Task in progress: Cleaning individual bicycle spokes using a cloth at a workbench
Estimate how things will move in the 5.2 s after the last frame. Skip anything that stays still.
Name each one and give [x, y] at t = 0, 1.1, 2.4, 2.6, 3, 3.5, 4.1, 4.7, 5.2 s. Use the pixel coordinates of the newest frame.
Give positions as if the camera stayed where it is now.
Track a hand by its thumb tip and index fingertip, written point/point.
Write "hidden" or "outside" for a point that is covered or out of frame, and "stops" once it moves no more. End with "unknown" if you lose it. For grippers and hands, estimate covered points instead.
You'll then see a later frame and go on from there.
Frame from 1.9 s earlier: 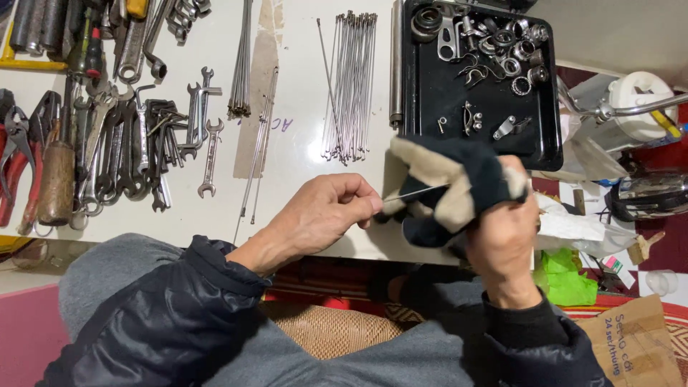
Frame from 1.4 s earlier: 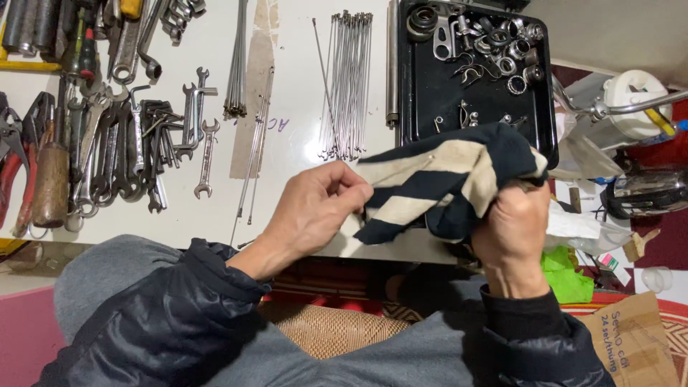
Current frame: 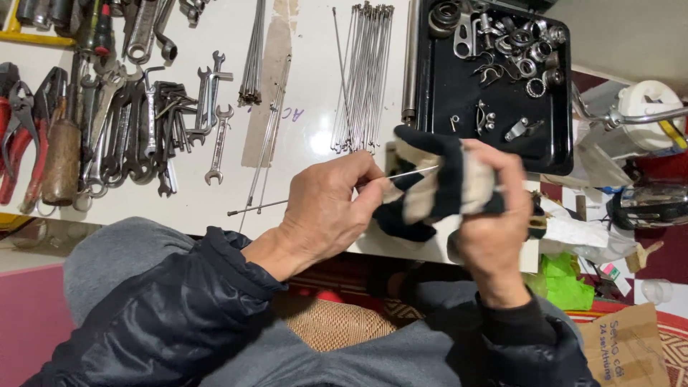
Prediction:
black and cream striped cloth: [439, 183] [422, 239] [487, 172] [485, 149] [432, 170] [455, 179] [488, 165] [481, 159] [502, 138]
steel bicycle spoke: [389, 177] [380, 141] [478, 148] [483, 138] [447, 159] [429, 171] [463, 164] [504, 141] [484, 154]
left hand: [385, 181]/[377, 187] [390, 155]/[375, 119] [392, 199]/[407, 210] [394, 190]/[403, 195] [397, 185]/[403, 192] [399, 189]/[403, 184] [395, 197]/[402, 210] [396, 196]/[402, 198] [388, 202]/[379, 204]
right hand: [455, 183]/[463, 155] [429, 212]/[421, 198] [517, 141]/[514, 117] [511, 134]/[498, 93] [450, 151]/[433, 132] [463, 147]/[448, 127] [506, 142]/[494, 124] [504, 141]/[495, 114] [551, 125]/[553, 105]

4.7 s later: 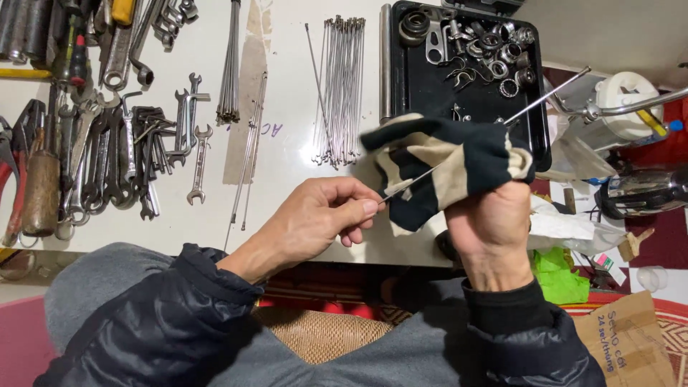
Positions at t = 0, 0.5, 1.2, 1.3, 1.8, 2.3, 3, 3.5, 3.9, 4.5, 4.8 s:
black and cream striped cloth: [454, 163] [471, 142] [479, 148] [502, 144] [415, 190] [441, 179] [430, 194] [478, 165] [392, 215] [430, 191] [400, 206]
steel bicycle spoke: [473, 145] [454, 159] [461, 165] [476, 167] [461, 136] [478, 131] [467, 136] [438, 191] [410, 160] [349, 238] [378, 188]
left hand: [374, 205]/[382, 206] [366, 211]/[357, 213] [373, 225]/[377, 234] [375, 234]/[378, 244] [373, 216]/[373, 211] [369, 218]/[373, 220] [375, 225]/[375, 224] [375, 246]/[379, 253] [376, 227]/[376, 227] [380, 208]/[386, 211] [370, 194]/[372, 204]
right hand: [474, 145]/[463, 119] [515, 127]/[515, 108] [520, 132]/[503, 113] [546, 122]/[512, 97] [434, 177]/[419, 158] [478, 153]/[476, 129] [409, 195]/[401, 159] [500, 143]/[510, 118] [384, 198]/[392, 195] [428, 171]/[433, 158] [399, 190]/[402, 178]

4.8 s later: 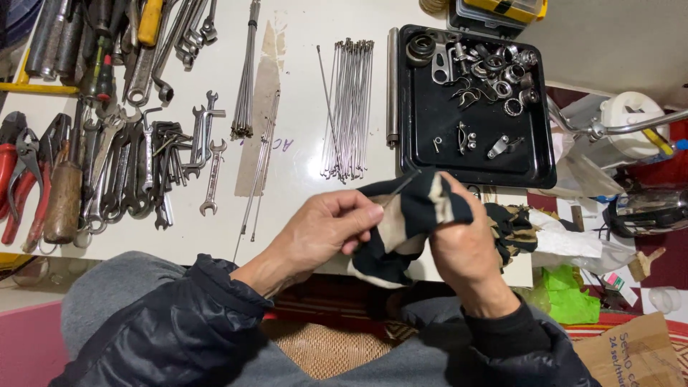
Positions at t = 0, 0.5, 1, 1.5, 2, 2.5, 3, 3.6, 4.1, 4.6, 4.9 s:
black and cream striped cloth: [406, 220] [409, 223] [406, 203] [391, 230] [442, 185] [410, 220] [408, 235] [432, 214] [433, 192] [441, 190] [414, 181]
steel bicycle spoke: [385, 203] [358, 190] [341, 164] [350, 187] [382, 194] [374, 220] [366, 218] [373, 202] [378, 205] stops
left hand: [378, 209]/[379, 219] [389, 205]/[384, 195] [376, 191]/[363, 190] [384, 211]/[368, 212] [373, 196]/[375, 216] [367, 217]/[364, 235] [364, 218]/[355, 225] [364, 200]/[361, 226] [368, 210]/[360, 224] stops
right hand: [406, 205]/[409, 194] [391, 230]/[387, 194] [458, 209]/[457, 179] [402, 245]/[393, 243] [474, 196]/[473, 172] [417, 225]/[412, 202] [424, 219]/[424, 194] [466, 189]/[463, 169] [453, 187]/[465, 164] [457, 179]/[468, 161] [401, 201]/[414, 179]

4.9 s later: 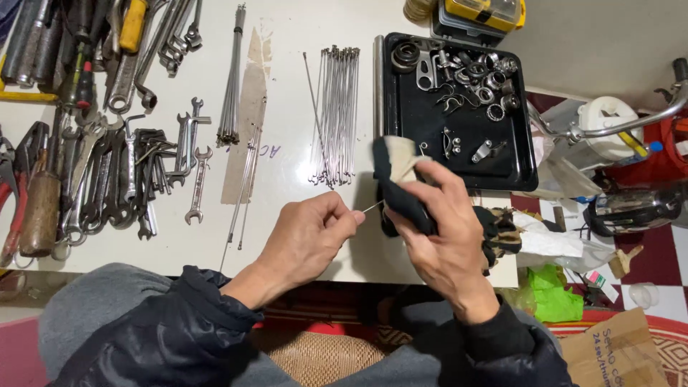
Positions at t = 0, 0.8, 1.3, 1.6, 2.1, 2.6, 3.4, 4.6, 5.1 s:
black and cream striped cloth: [401, 185] [428, 187] [423, 190] [407, 182] [420, 184] [436, 187] [401, 235] [400, 229] [397, 237]
steel bicycle spoke: [369, 209] [372, 210] [377, 211] [377, 215] [377, 212] [383, 216] [369, 222] [368, 217] [366, 216]
left hand: [357, 216]/[347, 231] [358, 220]/[349, 242] [363, 219]/[361, 242] [369, 219]/[368, 246] [369, 217]/[374, 224] [370, 228]/[380, 227] [361, 222]/[349, 231] [359, 217]/[349, 229] [358, 218]/[348, 227]
right hand: [388, 205]/[401, 182] [446, 171]/[456, 159] [442, 172]/[448, 158] [405, 200]/[412, 179] [427, 193]/[438, 166] [468, 179]/[471, 178] [403, 211]/[408, 201] [403, 206]/[412, 196] [401, 202]/[409, 192]

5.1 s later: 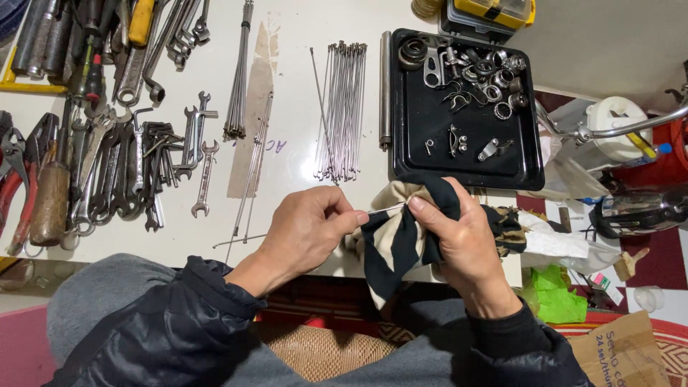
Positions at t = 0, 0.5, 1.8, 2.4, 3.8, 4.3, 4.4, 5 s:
black and cream striped cloth: [402, 234] [408, 225] [401, 222] stops
steel bicycle spoke: [371, 213] [369, 219] [376, 213] [351, 252] [349, 278] stops
left hand: [363, 215]/[353, 224] [362, 209]/[354, 232] [368, 218]/[373, 221] [376, 241]/[375, 237] [380, 260]/[379, 256] [384, 254]/[384, 256] stops
right hand: [407, 199]/[415, 190] [408, 214]/[413, 197] [423, 191]/[418, 186] [418, 197]/[418, 191] [412, 196]/[411, 186] [411, 196]/[412, 189] [412, 196]/[411, 185] [409, 195]/[406, 179]

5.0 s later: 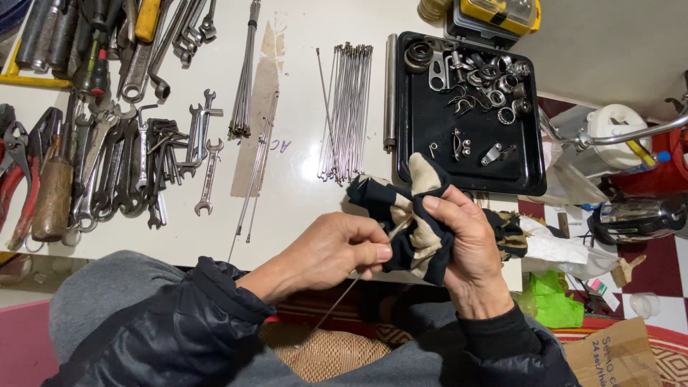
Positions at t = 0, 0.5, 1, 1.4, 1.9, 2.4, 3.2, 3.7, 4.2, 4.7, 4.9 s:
black and cream striped cloth: [411, 219] [410, 220] [418, 217] [417, 217] [419, 217] [420, 217] [419, 217] [424, 215] stops
steel bicycle spoke: [356, 281] [345, 275] [348, 276] [343, 261] [356, 274] [351, 273] [353, 279] [353, 271] [355, 266] [358, 270] [357, 260]
left hand: [391, 255]/[392, 258] [384, 255]/[378, 249] [379, 260]/[381, 265] [384, 263]/[370, 251] [380, 260]/[376, 258] [374, 259]/[380, 269] [383, 261]/[384, 270] [378, 251]/[375, 265] [374, 268]/[363, 266] [377, 264]/[375, 267] [380, 252]/[376, 251]
right hand: [416, 197]/[413, 182] [418, 200]/[417, 190] [428, 195]/[425, 181] [426, 190]/[425, 179] [431, 196]/[428, 182] [431, 194]/[429, 182] [431, 193]/[428, 180] [436, 190]/[435, 183] [442, 193]/[440, 188] [445, 194]/[443, 186] [448, 176]/[439, 171]

